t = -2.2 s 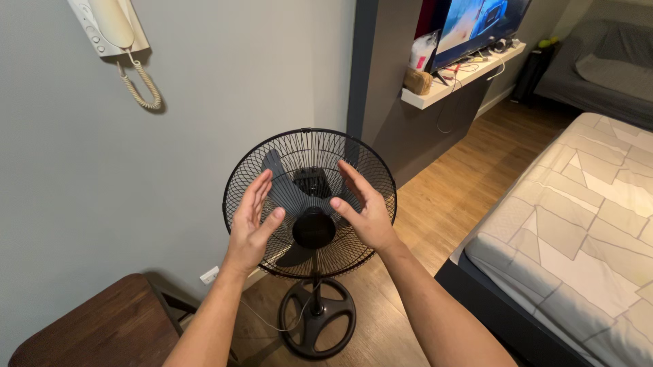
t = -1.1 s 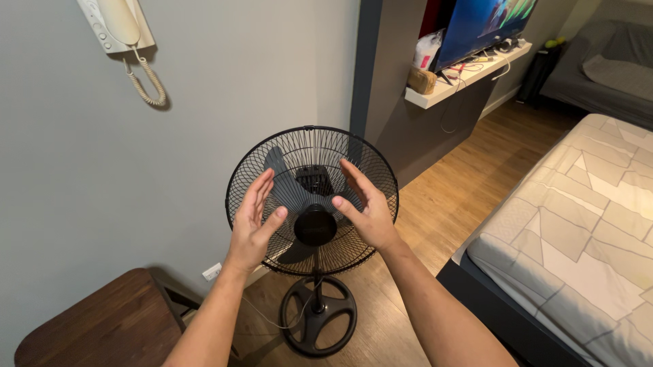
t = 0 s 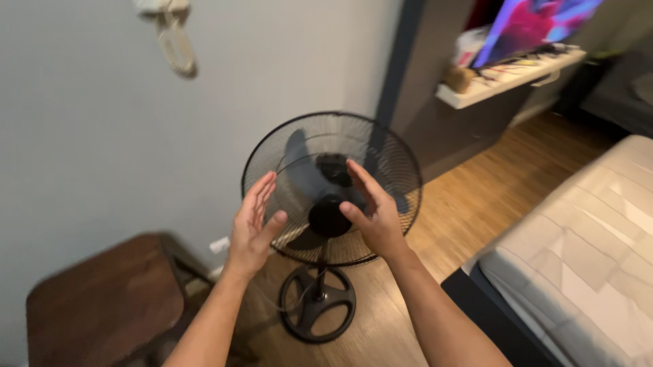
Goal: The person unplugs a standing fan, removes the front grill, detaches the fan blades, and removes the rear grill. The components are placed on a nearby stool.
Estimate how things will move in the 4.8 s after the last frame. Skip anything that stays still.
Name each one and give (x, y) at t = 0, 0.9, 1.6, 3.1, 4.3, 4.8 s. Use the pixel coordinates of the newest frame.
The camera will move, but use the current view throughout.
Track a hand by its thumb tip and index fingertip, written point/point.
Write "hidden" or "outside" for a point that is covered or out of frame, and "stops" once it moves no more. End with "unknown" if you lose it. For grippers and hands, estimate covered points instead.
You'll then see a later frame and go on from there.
power plug with light cord: (223, 245) (223, 245) (223, 245) (232, 266) hidden (243, 284)
left hand: (285, 212)/(270, 174) (192, 271)/(171, 243) (231, 291)/(218, 281) (226, 289)/(220, 286) (229, 283)/(218, 279) (221, 276)/(212, 267)
right hand: (339, 204)/(351, 163) (207, 271)/(212, 239) (236, 278)/(236, 258) (232, 275)/(234, 267) (239, 280)/(239, 274) (236, 279)/(234, 261)

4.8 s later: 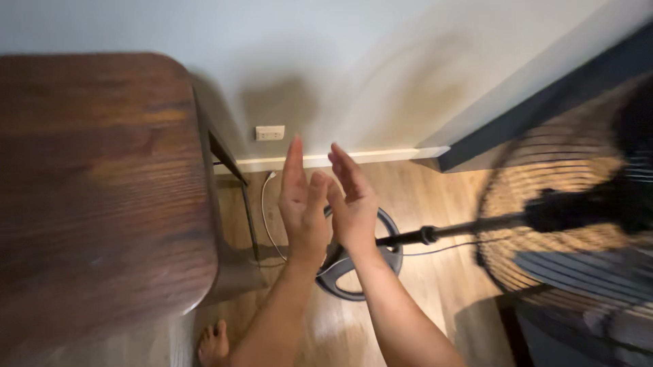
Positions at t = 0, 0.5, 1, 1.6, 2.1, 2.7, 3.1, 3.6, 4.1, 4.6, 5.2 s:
black wire front fan grill: (592, 255) (592, 255) (592, 255) (592, 255) (592, 255) (592, 255) (498, 180) (484, 182) (492, 182) (509, 194) (491, 197)
left hand: (323, 168)/(299, 136) (444, 151)/(355, 14) unknown
right hand: (327, 181)/(336, 147) (570, 136)/(547, 37) unknown

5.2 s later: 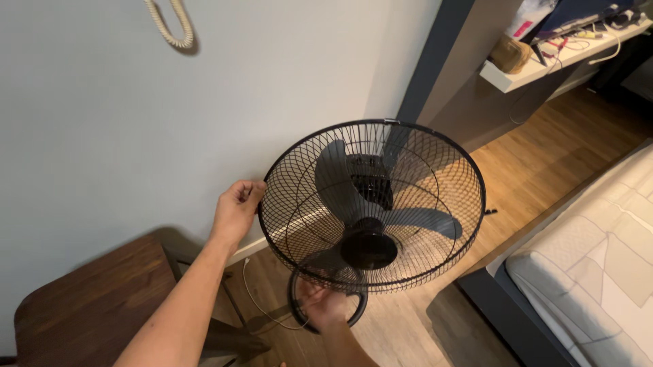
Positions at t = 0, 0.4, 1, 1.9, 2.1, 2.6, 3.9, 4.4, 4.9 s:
black wire front fan grill: (370, 219) (367, 218) (362, 220) (359, 220) (359, 220) (357, 221) (361, 214) (374, 231) (334, 276)
left hand: (264, 183)/(267, 190) (244, 195)/(255, 189) (295, 267)/(306, 273) (284, 261)/(303, 268) (287, 261)/(303, 267) (278, 268)/(290, 271) (290, 218)/(263, 218) (285, 243)/(267, 236) (195, 303)/(171, 289)
right hand: (334, 281)/(322, 272) (416, 267)/(407, 265) (413, 267)/(403, 271) (407, 266)/(404, 275) (404, 270)/(400, 274) (427, 267)/(412, 265) (436, 228)/(476, 211) (496, 238)/(506, 226) (547, 267)/(507, 237)

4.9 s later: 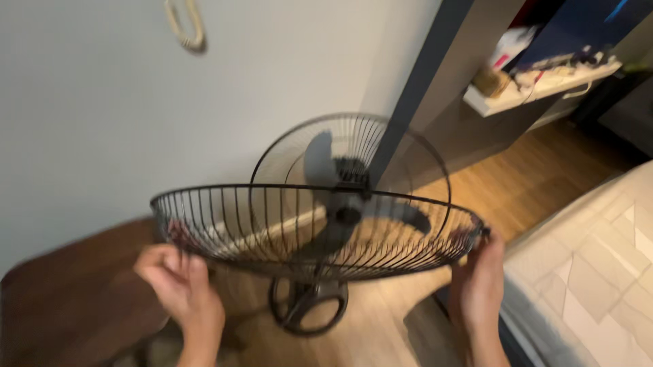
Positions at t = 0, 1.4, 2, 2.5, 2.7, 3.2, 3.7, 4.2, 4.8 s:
black wire front fan grill: (321, 243) (75, 309) stops
left hand: (196, 259)/(173, 247) outside outside outside (125, 280)/(119, 261) (313, 238)/(307, 222) (322, 223)/(317, 203) (321, 214)/(323, 206) (322, 213)/(325, 206)
right hand: (502, 245)/(472, 224) (215, 260)/(213, 238) (193, 262)/(191, 240) (241, 267)/(247, 251) (303, 257)/(308, 249) (344, 221)/(371, 219) (339, 213)/(373, 216) (335, 215)/(364, 211) (355, 203)/(363, 217)

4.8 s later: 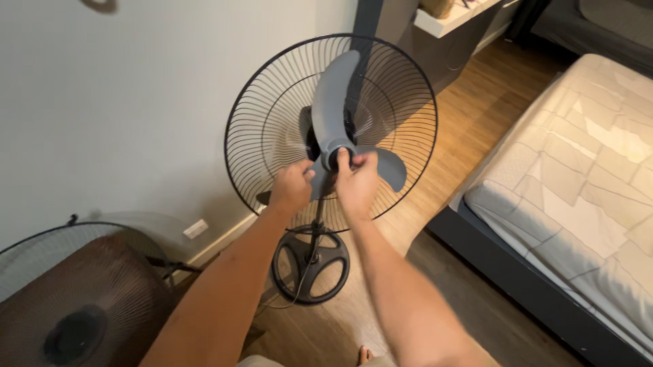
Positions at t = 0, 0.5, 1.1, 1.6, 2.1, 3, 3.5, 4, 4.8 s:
right hand: (342, 147)/(353, 160) (349, 170)/(357, 165) (351, 169)/(350, 177) (334, 176)/(347, 158) (337, 180)/(362, 159) (337, 179)/(366, 158) (338, 172)/(356, 150) (341, 180)/(359, 153) (339, 168)/(362, 171)

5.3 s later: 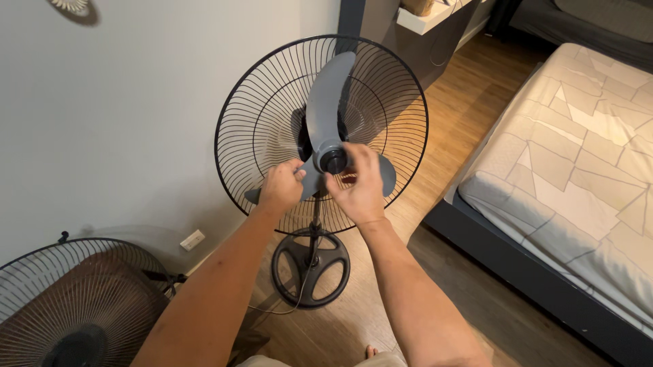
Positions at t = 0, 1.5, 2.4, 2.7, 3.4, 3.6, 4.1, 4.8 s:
right hand: (330, 177)/(346, 151) (331, 176)/(342, 155) (323, 170)/(347, 153) (327, 164)/(354, 175) (324, 171)/(361, 153) (321, 180)/(350, 161) (328, 180)/(348, 146) (330, 176)/(339, 150)

